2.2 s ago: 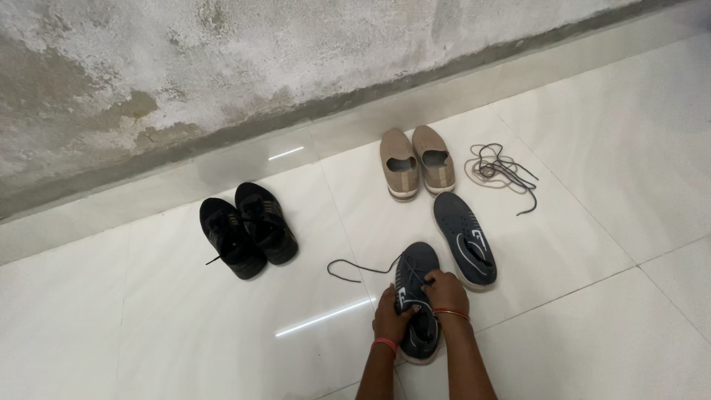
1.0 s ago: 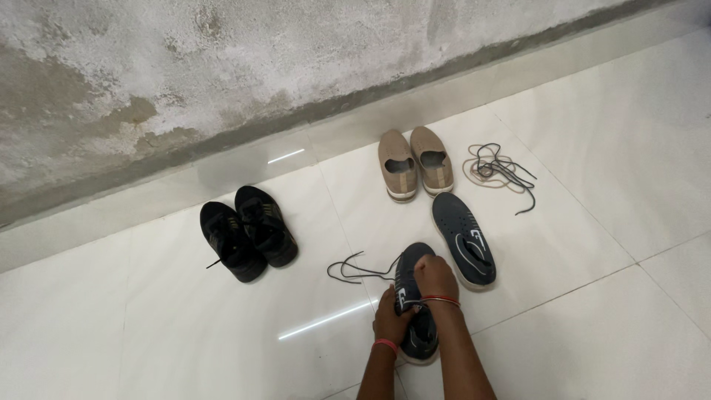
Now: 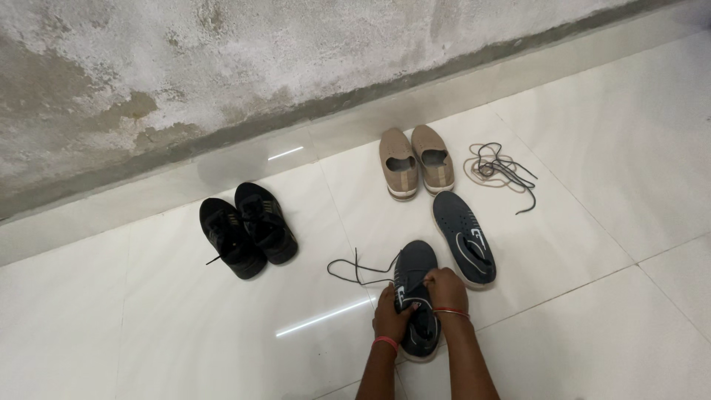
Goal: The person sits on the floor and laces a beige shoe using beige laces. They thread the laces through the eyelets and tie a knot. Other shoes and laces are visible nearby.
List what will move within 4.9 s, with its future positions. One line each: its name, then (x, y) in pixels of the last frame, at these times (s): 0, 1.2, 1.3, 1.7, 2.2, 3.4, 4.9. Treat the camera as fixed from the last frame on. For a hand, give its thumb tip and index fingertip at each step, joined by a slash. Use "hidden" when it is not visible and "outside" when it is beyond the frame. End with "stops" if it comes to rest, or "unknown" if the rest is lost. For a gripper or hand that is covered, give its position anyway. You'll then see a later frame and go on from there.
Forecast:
dark gray sneaker: (417, 297) (418, 302) (419, 303) (419, 301) (418, 304) (400, 322) (407, 302)
dark gray shoelace: (362, 271) (361, 271) (362, 272) (364, 270) (403, 271) (358, 269) (504, 202)
left hand: (416, 308)/(391, 285) (418, 312)/(389, 286) (420, 314)/(390, 286) (418, 311)/(393, 286) (415, 305)/(393, 286) (397, 242)/(405, 251) (372, 312)/(381, 281)
right hand: (428, 282)/(427, 280) (427, 274)/(431, 264) (434, 281)/(435, 270) (412, 268)/(410, 272) (431, 266)/(426, 262) (393, 272)/(396, 274) (552, 190)/(544, 195)

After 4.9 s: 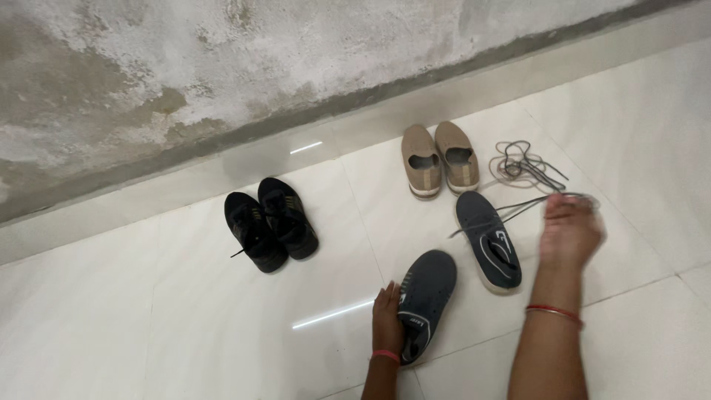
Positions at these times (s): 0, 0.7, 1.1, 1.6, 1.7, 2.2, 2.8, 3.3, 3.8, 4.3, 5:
dark gray sneaker: (424, 302) (370, 254) (338, 212) (343, 220) (345, 219) (338, 217) stops
dark gray sneaker: (488, 241) (488, 241) (488, 241) (453, 256) (424, 249) (373, 197) stops
dark gray shoelace: (531, 204) (542, 203) (568, 213) stops
beige shoe: (457, 157) (457, 157) (457, 157) (457, 157) (457, 157) (457, 157) (454, 205) (453, 214) (445, 254) (454, 340) (454, 340)
beige shoelace: (508, 172) (508, 172) (508, 172) (508, 172) (508, 172) (508, 172) (508, 172) (508, 172) (504, 186) (494, 218) (514, 263)
left hand: (389, 310)/(399, 279) (351, 261)/(350, 246) (362, 221)/(333, 215) (371, 250)/(356, 239) (372, 255)/(355, 243) (392, 249)/(389, 232) (427, 245)/(427, 221) (452, 268)/(448, 260) (450, 306)/(444, 305) (463, 251)/(450, 227) (395, 270)/(390, 278)
right hand: (585, 194)/(576, 199) (582, 183)/(564, 187) (523, 221)/(550, 212) (455, 305)/(458, 276) (432, 291)/(434, 270) (446, 198)/(457, 176) (462, 221)/(459, 221) (499, 212)/(510, 193) (484, 224)/(483, 227) (445, 222)/(436, 216) (690, 234)/(700, 232)

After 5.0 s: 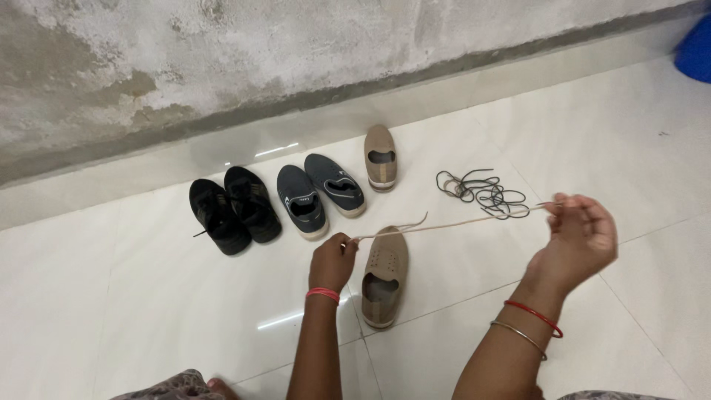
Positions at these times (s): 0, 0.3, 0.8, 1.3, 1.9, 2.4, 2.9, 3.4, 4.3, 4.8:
beige shoelace: (447, 226) (435, 225) (447, 274) (432, 255) (448, 260) stops
left hand: (355, 244)/(351, 252) (320, 241)/(323, 248) (415, 267)/(422, 250) (395, 302)/(385, 302) (378, 277)/(377, 266) (383, 291)/(381, 275) (380, 292)/(379, 282) (382, 290)/(381, 286) (389, 293)/(386, 289) (396, 298)/(390, 295)
right hand: (569, 201)/(576, 199) (580, 202)/(581, 204) (532, 210)/(542, 203) (469, 217)/(476, 207) (388, 280)/(386, 277) (393, 283)/(388, 280) (400, 275)/(399, 272) (402, 276)/(397, 273) (398, 277)/(396, 273) (392, 259)/(390, 256)

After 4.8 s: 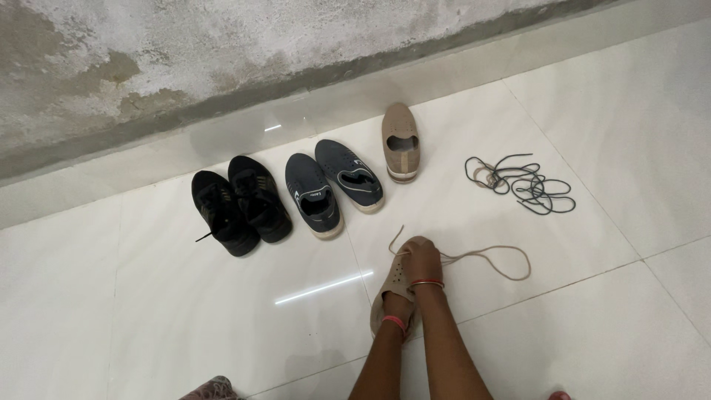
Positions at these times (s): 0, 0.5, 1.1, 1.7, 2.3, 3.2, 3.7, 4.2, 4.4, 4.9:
beige shoelace: (481, 254) (454, 263) (472, 266) (479, 265) (479, 264) (481, 264) (481, 263) (484, 263) (486, 263) (433, 274)
left hand: (413, 288)/(407, 284) (407, 284)/(400, 280) (401, 281)/(401, 278) (405, 283)/(404, 280) (406, 285)/(404, 281) (413, 291)/(410, 288) (411, 292)/(399, 284) (400, 284)/(402, 279) (398, 284)/(401, 281) (380, 283)/(382, 281)
right hand: (411, 252)/(408, 248) (450, 239)/(446, 241) (421, 270)/(426, 268) (418, 259)/(415, 255) (413, 264)/(405, 264) (409, 263)/(409, 258) (411, 264)/(407, 262) (415, 265)/(412, 255) (419, 261)/(417, 250) (421, 262)/(425, 249)

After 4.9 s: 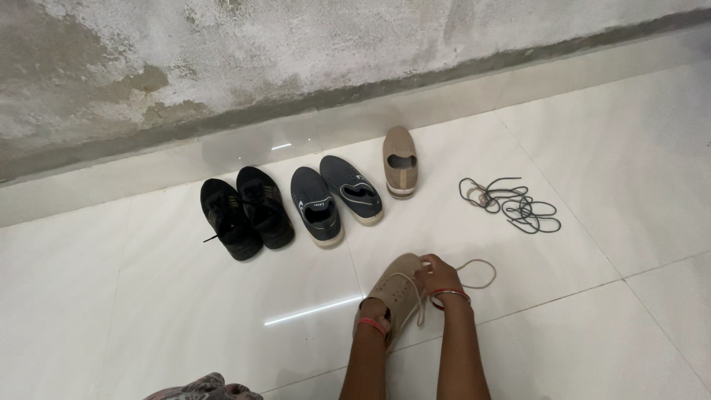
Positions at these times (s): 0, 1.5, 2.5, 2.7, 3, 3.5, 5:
beige shoe: (392, 297) (404, 314) (421, 295) (414, 284) (425, 297) (425, 297) (417, 297)
beige shoelace: (428, 283) (409, 251) (403, 228) (400, 227) (405, 223) (401, 240) (465, 285)
left hand: (376, 296)/(379, 295) (414, 244)/(416, 244) (429, 323)/(417, 313) (418, 293)/(410, 291) (407, 249)/(406, 212) (393, 232)/(401, 229) (406, 298)/(396, 283)
right hand: (417, 272)/(421, 260) (410, 233)/(403, 233) (412, 223)/(395, 225) (417, 223)/(395, 227) (422, 225)/(399, 235) (424, 228)/(405, 236) (503, 221)/(487, 226)

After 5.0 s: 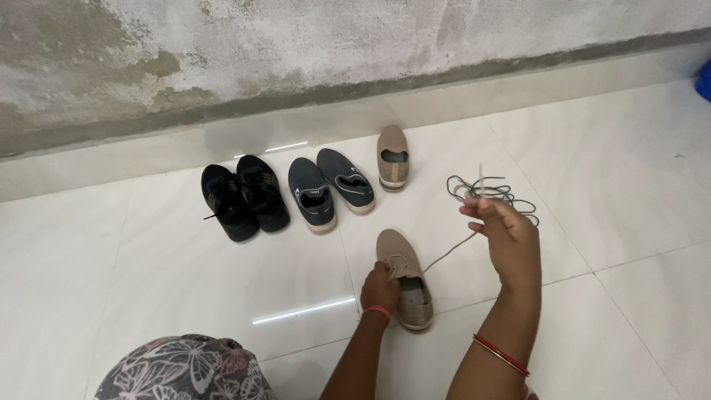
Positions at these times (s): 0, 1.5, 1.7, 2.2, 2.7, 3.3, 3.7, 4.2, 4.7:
beige shoelace: (447, 253) (384, 254) (370, 254) (393, 250) (425, 262) (389, 281) (349, 282) (356, 279) (369, 268)
left hand: (394, 281)/(386, 268) (381, 222)/(396, 231) (353, 217)/(367, 217) (410, 243)/(417, 253) (418, 260)/(419, 257) (387, 273)/(386, 267) (386, 271)/(385, 269) (394, 275)/(393, 272) (375, 266)/(376, 257)
right hand: (481, 197)/(468, 203) (398, 258)/(393, 254) (399, 281)/(394, 280) (403, 229)/(396, 229) (455, 211)/(439, 205) (398, 289)/(394, 295) (388, 277)/(389, 280) (400, 259)/(394, 253) (393, 264)/(387, 262)

